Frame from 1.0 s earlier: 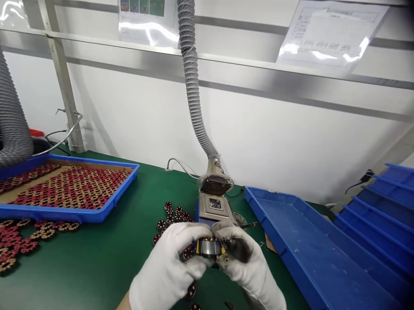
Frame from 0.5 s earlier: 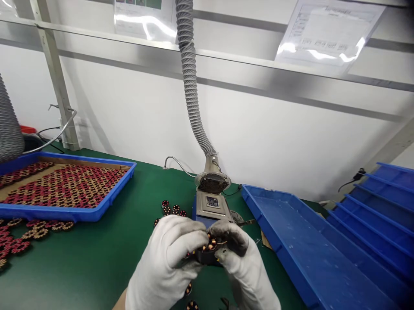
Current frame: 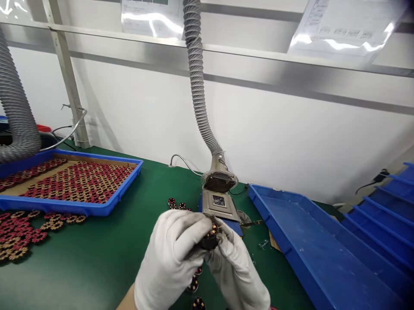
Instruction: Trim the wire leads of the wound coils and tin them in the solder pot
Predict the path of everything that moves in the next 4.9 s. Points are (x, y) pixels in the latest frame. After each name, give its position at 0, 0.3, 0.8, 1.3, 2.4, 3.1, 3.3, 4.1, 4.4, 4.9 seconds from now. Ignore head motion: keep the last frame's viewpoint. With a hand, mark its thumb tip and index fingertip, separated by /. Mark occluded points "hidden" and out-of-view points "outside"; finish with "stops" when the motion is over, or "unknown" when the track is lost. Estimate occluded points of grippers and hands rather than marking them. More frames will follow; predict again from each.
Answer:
copper-wound stator coil: (209, 237) (204, 233) (199, 235) (206, 228) (194, 238) (207, 228) (207, 229) (207, 227) (202, 233) (200, 235)
left hand: (202, 244)/(209, 225) (207, 243)/(212, 220) (184, 230)/(196, 229) (182, 221)/(189, 219) (190, 235)/(197, 234) (191, 238)/(192, 212) (209, 248)/(207, 220) (202, 240)/(207, 218) (199, 244)/(200, 228) (187, 239)/(197, 231)
right hand: (219, 233)/(213, 217) (215, 226)/(211, 215) (204, 233)/(203, 216) (215, 230)/(205, 217) (200, 234)/(199, 218) (222, 223)/(202, 219) (219, 225)/(208, 217) (219, 224)/(206, 217) (215, 226)/(197, 224) (211, 233)/(204, 215)

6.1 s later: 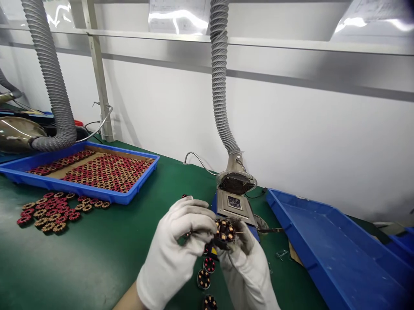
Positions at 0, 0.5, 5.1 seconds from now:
copper-wound stator coil: (224, 233) (217, 239) (210, 257)
left hand: (203, 231)/(215, 239) (208, 218)/(210, 215) unknown
right hand: (228, 240)/(233, 220) (208, 249)/(224, 247) (216, 240)/(211, 248)

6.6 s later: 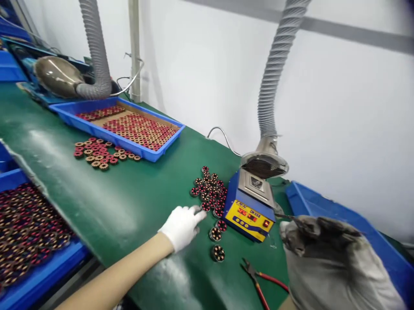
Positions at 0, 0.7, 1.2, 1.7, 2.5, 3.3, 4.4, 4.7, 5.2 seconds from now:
red-wound stator coil: (204, 208) (265, 202) (251, 212) (253, 216) (255, 205) (253, 207) (244, 206) (256, 207) (257, 208)
left hand: (199, 228)/(206, 216) (275, 210)/(288, 200) (256, 224)/(295, 201) (259, 215)/(275, 207) (264, 208)/(281, 199) (271, 222)/(282, 196) (247, 192)/(261, 189) (258, 218)/(279, 193) (277, 229)/(287, 197)
right hand: (353, 243)/(345, 231) (305, 213)/(300, 192) (283, 205)/(277, 194) (287, 223)/(280, 209) (276, 202)/(273, 186) (285, 209)/(271, 195) (275, 206)/(262, 188) (287, 206)/(272, 196) (285, 206)/(270, 196)

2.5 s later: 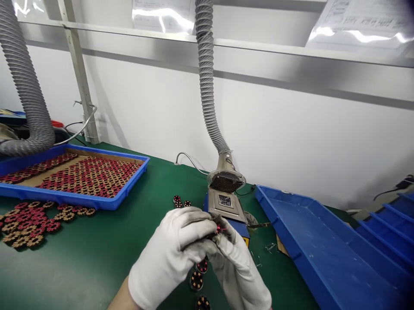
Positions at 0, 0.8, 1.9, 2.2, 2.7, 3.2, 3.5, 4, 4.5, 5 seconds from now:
red-wound stator coil: (215, 232) (215, 235) (206, 238) (217, 235) (217, 237) (206, 247) (214, 237) (210, 242) stops
left hand: (209, 242)/(219, 228) (217, 257)/(218, 225) (190, 230)/(198, 224) (208, 255)/(216, 222) (221, 266)/(220, 226) (192, 226)/(198, 228) (214, 258)/(215, 224) (198, 231)/(203, 228) (192, 243)/(201, 239) (192, 243)/(204, 249)
right hand: (215, 233)/(215, 214) (228, 235)/(218, 222) (216, 237)/(207, 218) (228, 232)/(216, 224) (227, 233)/(214, 225) (216, 243)/(202, 227) (223, 237)/(208, 219) (218, 238)/(203, 222) (220, 245)/(206, 221) (221, 248)/(216, 224)

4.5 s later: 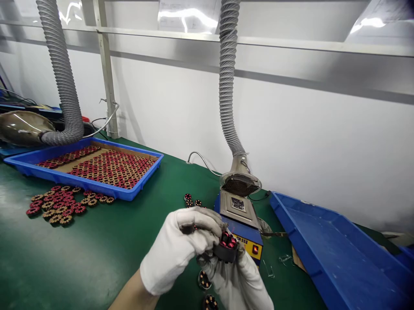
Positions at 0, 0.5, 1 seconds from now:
left hand: (209, 241)/(220, 238) (211, 240)/(224, 248) (221, 224)/(225, 220)
right hand: (239, 247)/(223, 221) (240, 250)/(233, 225) (220, 248)/(230, 247)

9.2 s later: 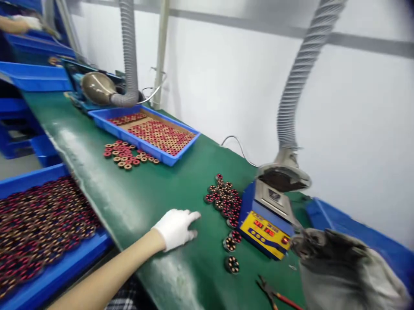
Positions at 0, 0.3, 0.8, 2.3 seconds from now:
red-wound stator coil: hidden (208, 202) (320, 229) (305, 222)
left hand: (194, 227)/(197, 213) (208, 206)/(209, 203) (293, 239)/(325, 211) (286, 222)/(304, 217)

